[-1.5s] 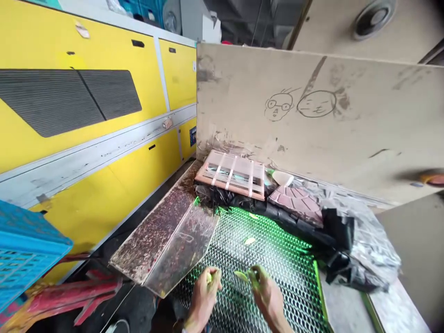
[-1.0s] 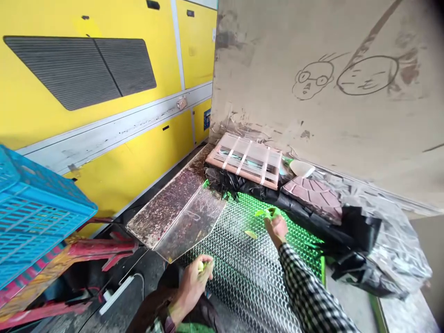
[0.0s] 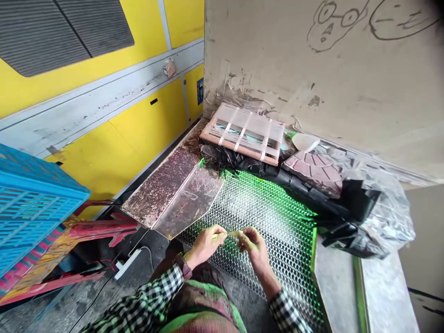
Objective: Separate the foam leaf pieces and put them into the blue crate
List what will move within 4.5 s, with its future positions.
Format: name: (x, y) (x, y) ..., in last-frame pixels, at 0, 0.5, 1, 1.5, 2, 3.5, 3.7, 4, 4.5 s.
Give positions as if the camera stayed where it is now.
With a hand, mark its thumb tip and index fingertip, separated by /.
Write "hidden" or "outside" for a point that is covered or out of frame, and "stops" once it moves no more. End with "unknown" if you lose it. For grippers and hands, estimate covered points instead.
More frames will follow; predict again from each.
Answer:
bunch of pale green foam leaves: (219, 235) (224, 238) (223, 233) (222, 229) (221, 232) (229, 233) (229, 228) (221, 230) (224, 228)
pale green foam leaf: (234, 234) (257, 221) (257, 221) (257, 221) hidden hidden hidden hidden hidden
pale green foam leaf: hidden hidden (240, 234) (252, 216) (252, 216) hidden hidden hidden hidden
pale green foam leaf: hidden hidden hidden (244, 239) (250, 217) hidden hidden hidden hidden
left hand: (228, 234)/(226, 237) (228, 226)/(231, 226) (228, 228)/(224, 231) (229, 225)/(227, 229) (227, 228)/(225, 227) (235, 235)/(236, 240) (233, 229)/(235, 228) (226, 220)/(226, 217) (225, 218)/(224, 211)
right hand: (241, 232)/(242, 236) (233, 235)/(231, 235) (247, 232)/(245, 235) (241, 232)/(242, 240) (237, 232)/(237, 237) (256, 240)/(255, 243) (258, 243)/(255, 245) (236, 242)/(234, 244) (227, 234)/(227, 235)

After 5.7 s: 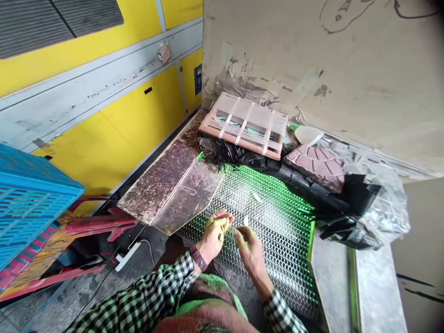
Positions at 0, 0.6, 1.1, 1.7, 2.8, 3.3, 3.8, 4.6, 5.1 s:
bunch of pale green foam leaves: (223, 227) (220, 228) (213, 226) (221, 232) (230, 236) (234, 232) hidden hidden hidden
left hand: (228, 221)/(225, 212) (222, 220)/(223, 214) (214, 216)/(214, 211) (221, 222)/(224, 216) (232, 228)/(233, 234) (239, 229)/(233, 236) (239, 219)/(245, 220) (125, 214)/(134, 211) outside

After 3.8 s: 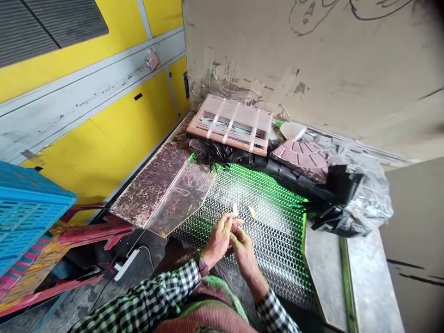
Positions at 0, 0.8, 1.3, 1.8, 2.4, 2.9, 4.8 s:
large bunch of pale green foam leaves: hidden hidden outside outside (9, 215) (8, 216) outside
left hand: (231, 216)/(237, 216) (116, 217)/(126, 214) outside outside/(8, 202) (32, 198)/(40, 192) (27, 211)/(39, 205) (3, 195)/(24, 198)
right hand: (229, 230)/(226, 233) (220, 214)/(224, 221) unknown

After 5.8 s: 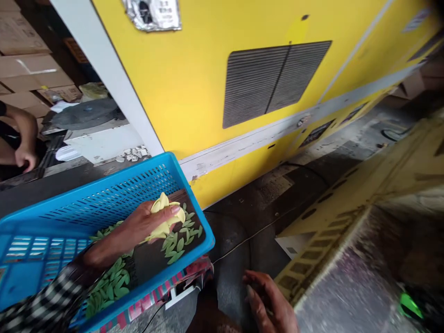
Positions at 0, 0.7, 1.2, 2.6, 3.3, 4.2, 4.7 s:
large bunch of pale green foam leaves: (165, 216) outside outside outside outside outside outside
right hand: (249, 289)/(244, 277) outside unknown

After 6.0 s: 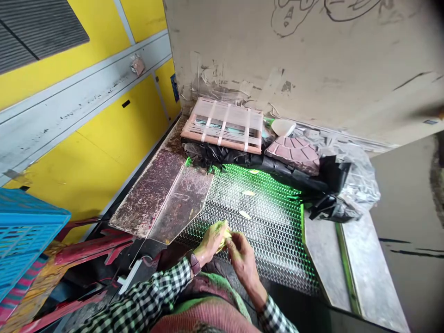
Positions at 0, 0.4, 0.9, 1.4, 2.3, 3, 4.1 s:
large bunch of pale green foam leaves: (224, 235) (226, 233) (225, 232) (222, 229) (227, 231) (228, 240) (237, 227)
pale green foam leaf: hidden (235, 231) (250, 217) (250, 217) hidden hidden hidden
pale green foam leaf: hidden hidden hidden (252, 228) (256, 192) hidden hidden
left hand: (230, 220)/(230, 231) (232, 223)/(227, 231) (234, 223)/(228, 230) (228, 222)/(222, 230) (229, 230)/(229, 236) (237, 240)/(231, 245) (246, 223)/(241, 231)
right hand: (229, 240)/(228, 239) (244, 229)/(244, 231) (239, 237)/(235, 234) (253, 232)/(251, 230) unknown

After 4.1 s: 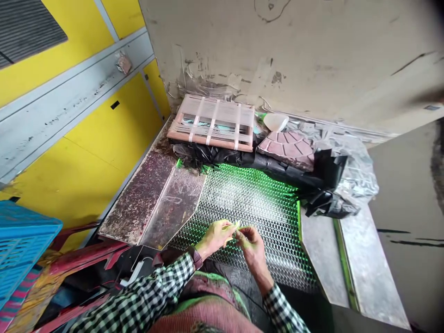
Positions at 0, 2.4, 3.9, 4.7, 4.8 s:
large bunch of pale green foam leaves: (230, 228) (227, 232) (211, 226) (215, 224) (219, 227)
left hand: (239, 225)/(234, 232) (234, 223)/(231, 232) (213, 208)/(217, 214) (216, 210)/(218, 210) (221, 215)/(223, 213)
right hand: (237, 230)/(239, 234) (232, 231)/(232, 236) (213, 238)/(214, 242) (241, 235)/(243, 237) (232, 232)/(232, 229)

